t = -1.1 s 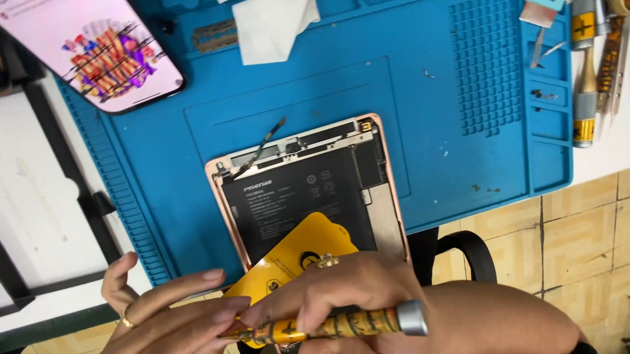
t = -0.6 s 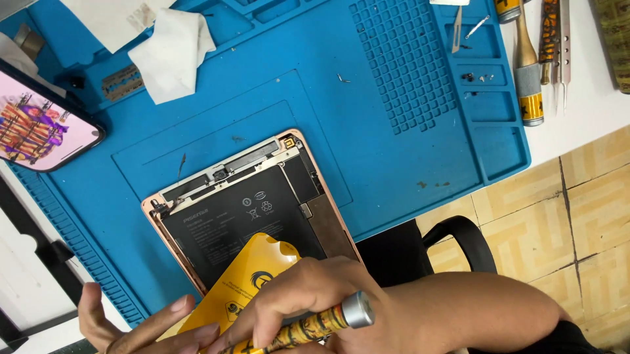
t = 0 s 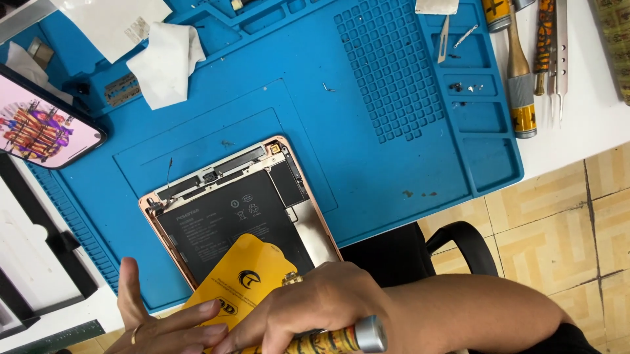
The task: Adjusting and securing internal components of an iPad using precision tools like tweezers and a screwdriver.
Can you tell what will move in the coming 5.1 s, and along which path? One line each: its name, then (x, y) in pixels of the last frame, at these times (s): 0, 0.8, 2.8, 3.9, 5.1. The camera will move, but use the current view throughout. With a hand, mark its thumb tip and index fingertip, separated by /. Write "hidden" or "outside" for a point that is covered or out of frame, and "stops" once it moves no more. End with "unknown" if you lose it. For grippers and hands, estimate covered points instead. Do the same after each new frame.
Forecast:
yellow and black precision screwdriver: (313, 343) outside (393, 110) (325, 120) hidden
left hand: (218, 324)/(117, 276) outside (201, 269)/(151, 219) (180, 273)/(160, 224) (185, 266)/(162, 217)
right hand: outside (330, 353)/outside (404, 140)/(372, 135) (346, 145)/(328, 117) unknown

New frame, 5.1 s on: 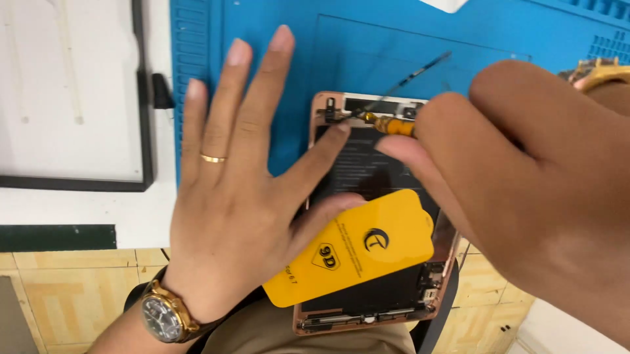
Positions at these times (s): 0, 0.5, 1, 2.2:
left hand: (370, 197)/(342, 125) (364, 201)/(348, 134) (362, 196)/(344, 126) (234, 308)/(229, 268)

